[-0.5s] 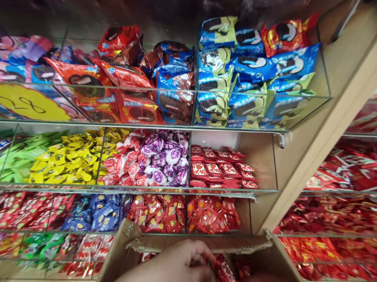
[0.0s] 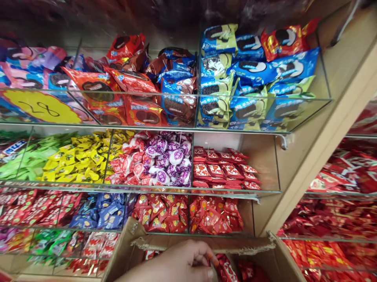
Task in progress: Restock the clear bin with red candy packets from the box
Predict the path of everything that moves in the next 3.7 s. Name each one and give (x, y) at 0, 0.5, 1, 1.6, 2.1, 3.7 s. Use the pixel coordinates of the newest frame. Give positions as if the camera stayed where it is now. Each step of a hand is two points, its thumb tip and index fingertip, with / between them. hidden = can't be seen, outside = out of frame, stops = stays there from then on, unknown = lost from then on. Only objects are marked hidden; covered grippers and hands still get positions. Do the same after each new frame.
stack of red candy packets: hidden (220, 267) (210, 243) (214, 242) (215, 262) (216, 251)
left hand: (213, 279)/(219, 271) outside/(231, 267) (208, 224)/(210, 235) (203, 224)/(208, 226) (220, 256)/(213, 255) (211, 256)/(211, 269)

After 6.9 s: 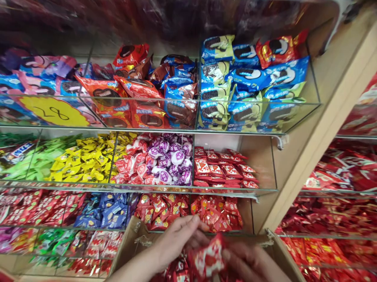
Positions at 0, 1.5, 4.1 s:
stack of red candy packets: (209, 257) (215, 225) (238, 267)
left hand: (201, 219)/(207, 232) (201, 218)/(209, 216) outside/(240, 268)
right hand: (221, 256)/(218, 272) (235, 241)/(223, 227) (233, 269)/(234, 265)

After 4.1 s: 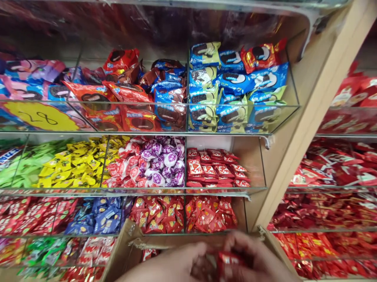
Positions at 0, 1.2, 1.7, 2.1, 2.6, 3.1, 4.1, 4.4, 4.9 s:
stack of red candy packets: (229, 263) (208, 250) (203, 238) (205, 189) (207, 147) (206, 156) hidden hidden hidden
left hand: outside/(231, 264) (215, 241)/(211, 223) (206, 237)/(197, 213) (195, 214)/(199, 216) (210, 252)/(207, 247) (210, 258)/(212, 256) (213, 262)/(212, 260) (212, 259)/(210, 256) (203, 219)/(206, 223)
right hand: (223, 266)/(225, 262) (212, 231)/(213, 241) (212, 243)/(207, 240) unknown

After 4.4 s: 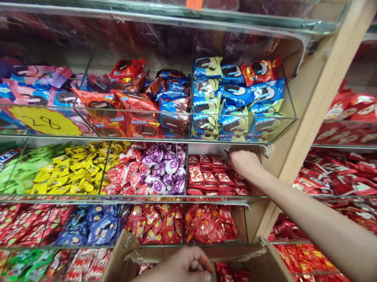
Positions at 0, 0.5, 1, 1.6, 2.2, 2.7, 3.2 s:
stack of red candy packets: hidden (207, 253) (212, 260) (204, 257) (204, 268) (202, 263) (230, 208)
left hand: (216, 276)/(212, 272) (206, 230)/(208, 235) (213, 244)/(212, 240) (209, 248)/(206, 224) (204, 236)/(194, 249) (205, 235)/(193, 249) (207, 236)/(202, 239)
right hand: (233, 160)/(233, 161) outside/(214, 273) outside/(220, 271) (225, 261)/(217, 247) (214, 260)/(220, 270) outside/(208, 253) (247, 223)/(235, 216)

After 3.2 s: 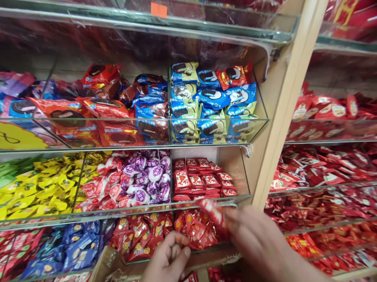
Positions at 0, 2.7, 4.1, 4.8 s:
left hand: (192, 245)/(189, 248) outside (196, 250)/(191, 231) (194, 247)/(188, 231)
right hand: (228, 227)/(218, 220) outside (216, 260)/(203, 255) outside/(202, 243)

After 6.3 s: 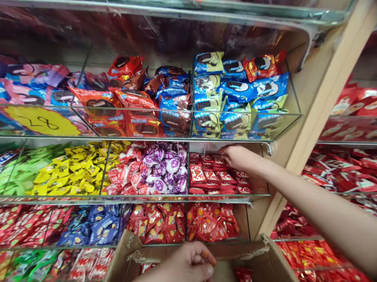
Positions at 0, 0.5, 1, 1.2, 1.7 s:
left hand: (221, 269)/(214, 266) (221, 279)/(217, 276) outside/(216, 278) (218, 281)/(216, 278) outside/(216, 279)
right hand: (223, 156)/(218, 157) (239, 176)/(239, 181) (240, 179)/(240, 184) (243, 181)/(239, 183) unknown

